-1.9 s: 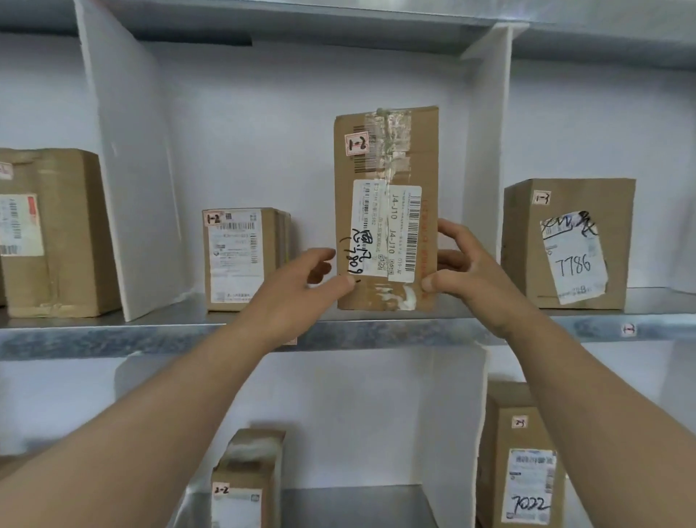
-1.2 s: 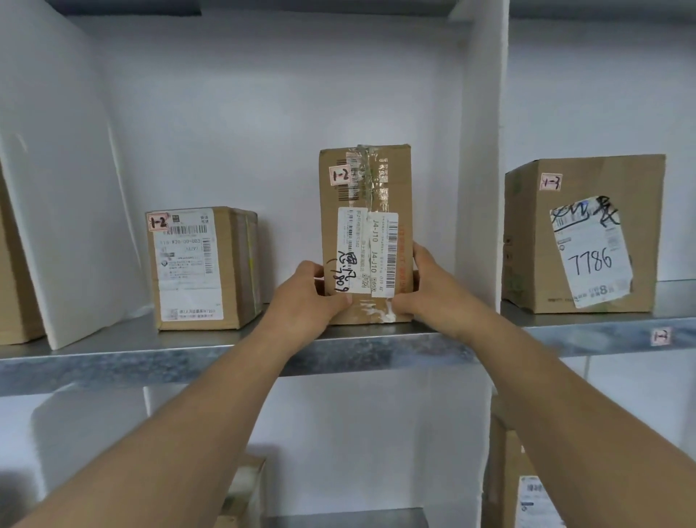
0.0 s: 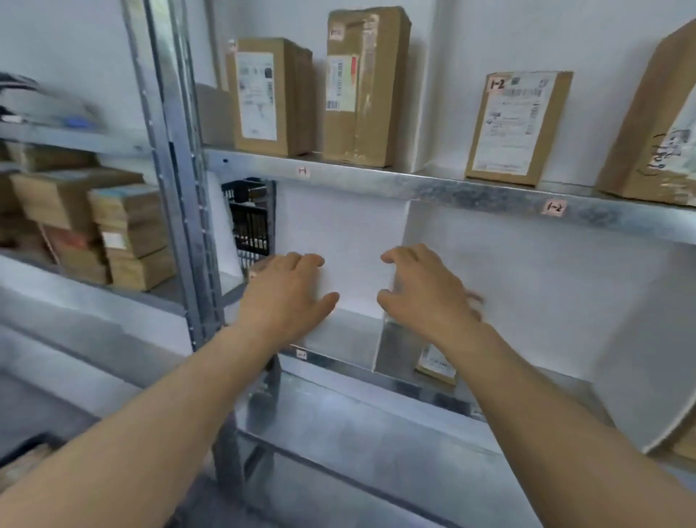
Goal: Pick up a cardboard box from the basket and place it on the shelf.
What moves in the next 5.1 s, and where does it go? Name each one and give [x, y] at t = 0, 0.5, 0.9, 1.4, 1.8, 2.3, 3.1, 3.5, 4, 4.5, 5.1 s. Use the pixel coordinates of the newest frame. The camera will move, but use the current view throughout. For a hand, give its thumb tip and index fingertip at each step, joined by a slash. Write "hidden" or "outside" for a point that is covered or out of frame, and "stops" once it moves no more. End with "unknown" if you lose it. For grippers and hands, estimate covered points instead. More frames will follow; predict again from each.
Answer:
left hand: [337, 288]/[323, 254] [110, 423]/[92, 387] outside outside outside outside outside outside outside outside outside
right hand: [379, 283]/[381, 247] [150, 407]/[155, 366] [38, 459]/[42, 422] [28, 499]/[21, 474] outside/[55, 526] outside outside/[26, 524] outside outside outside outside

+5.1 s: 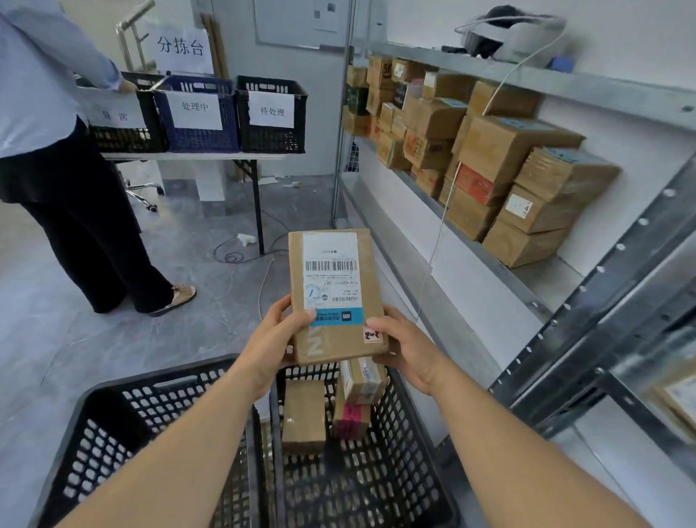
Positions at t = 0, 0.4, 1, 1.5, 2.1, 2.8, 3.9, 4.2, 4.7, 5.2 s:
cardboard box with blue sticker and blue-white label: [336, 295] [387, 287] [504, 365] outside outside hidden hidden hidden hidden hidden
left hand: [314, 313]/[306, 297] [361, 327]/[339, 308] [487, 353]/[471, 281] outside unknown
right hand: [361, 324]/[355, 305] [399, 331]/[400, 313] [576, 426]/[641, 359] outside unknown

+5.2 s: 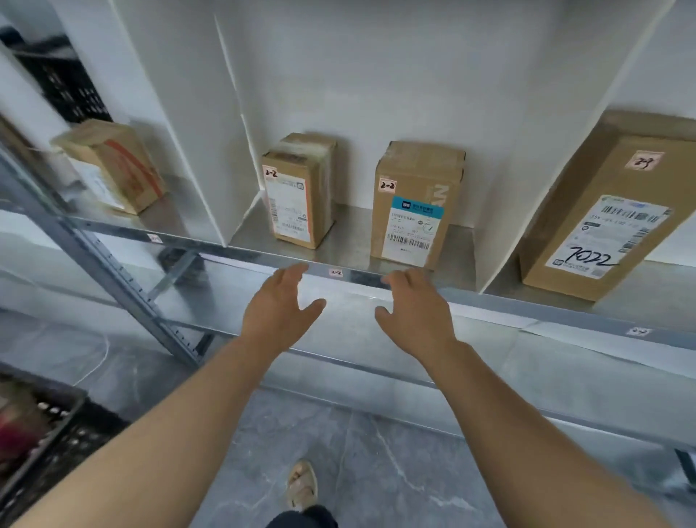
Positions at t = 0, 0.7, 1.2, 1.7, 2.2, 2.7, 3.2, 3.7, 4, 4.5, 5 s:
left hand: [322, 297]/[305, 263] [72, 385]/[29, 368] outside outside outside outside outside outside outside outside outside
right hand: [377, 301]/[384, 276] [129, 339]/[128, 309] outside outside outside outside outside outside outside outside outside

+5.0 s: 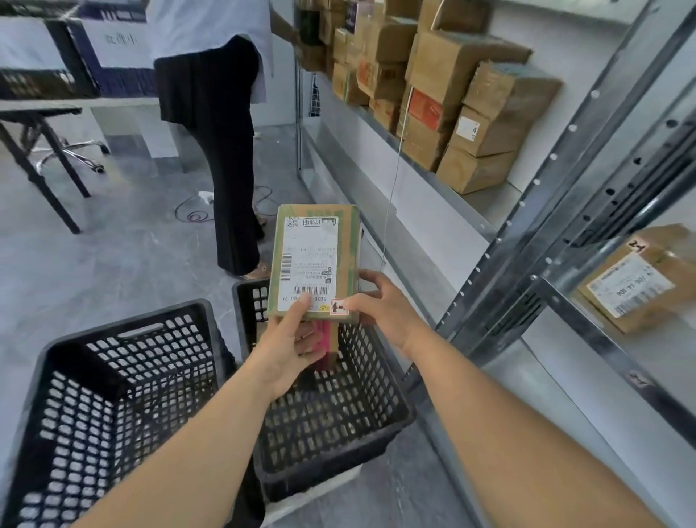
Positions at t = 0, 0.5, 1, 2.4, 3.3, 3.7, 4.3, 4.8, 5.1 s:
cardboard box with green tape edges: [314, 262] [366, 245] [432, 285] [690, 385] hidden hidden hidden hidden hidden
left hand: [314, 298]/[312, 298] [349, 266]/[320, 232] [432, 281]/[432, 194] [665, 479]/[635, 358] unknown
right hand: [337, 306]/[346, 275] [414, 309]/[441, 255] [487, 313]/[487, 237] outside unknown

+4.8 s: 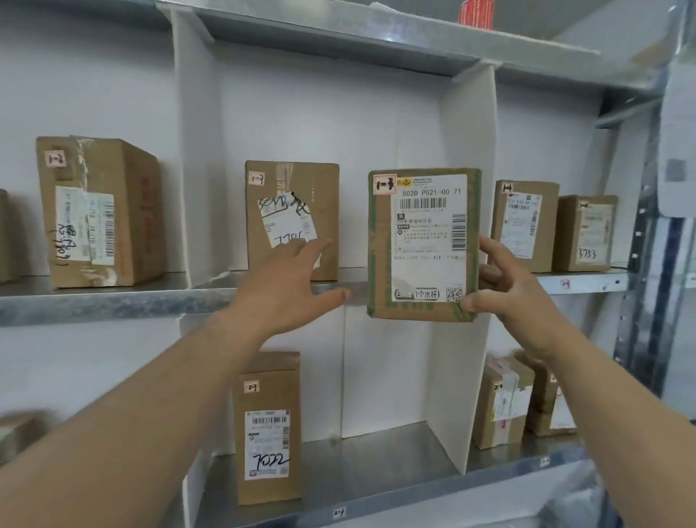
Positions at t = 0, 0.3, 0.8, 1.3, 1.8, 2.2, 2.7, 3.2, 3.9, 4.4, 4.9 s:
cardboard box with green tape edges: [423, 244] [422, 228] [413, 217] [408, 232] [419, 231] [419, 231] hidden hidden hidden hidden hidden
left hand: [352, 286]/[331, 232] [367, 268]/[356, 224] [396, 246]/[383, 222] [392, 258]/[381, 237] [389, 275]/[372, 237] [283, 492]/[243, 454] outside unknown
right hand: [463, 306]/[458, 231] [453, 280]/[451, 218] [433, 255]/[438, 211] [426, 266]/[429, 230] [423, 276]/[430, 239] [325, 452]/[312, 398] outside unknown

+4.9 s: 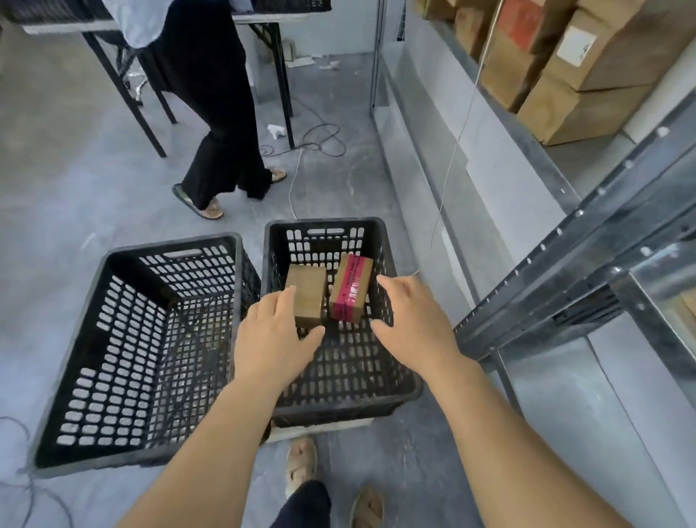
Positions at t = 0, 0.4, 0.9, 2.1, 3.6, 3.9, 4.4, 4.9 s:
cardboard box with pink tape: [350, 287] [350, 287] [350, 287] [298, 222] [272, 175] [272, 181] [251, 175] [261, 147]
left hand: [322, 319]/[290, 277] [312, 279]/[293, 247] [337, 288]/[325, 269] [310, 218]/[278, 222] [245, 169]/[245, 157] [243, 179]/[241, 166] [249, 156]/[222, 161] [203, 144]/[232, 124]
right hand: [371, 314]/[377, 267] [353, 272]/[359, 238] [353, 298]/[361, 284] [317, 250]/[307, 225] [308, 163]/[303, 133] [299, 163]/[285, 134] [275, 166]/[258, 123] [288, 181]/[301, 111]

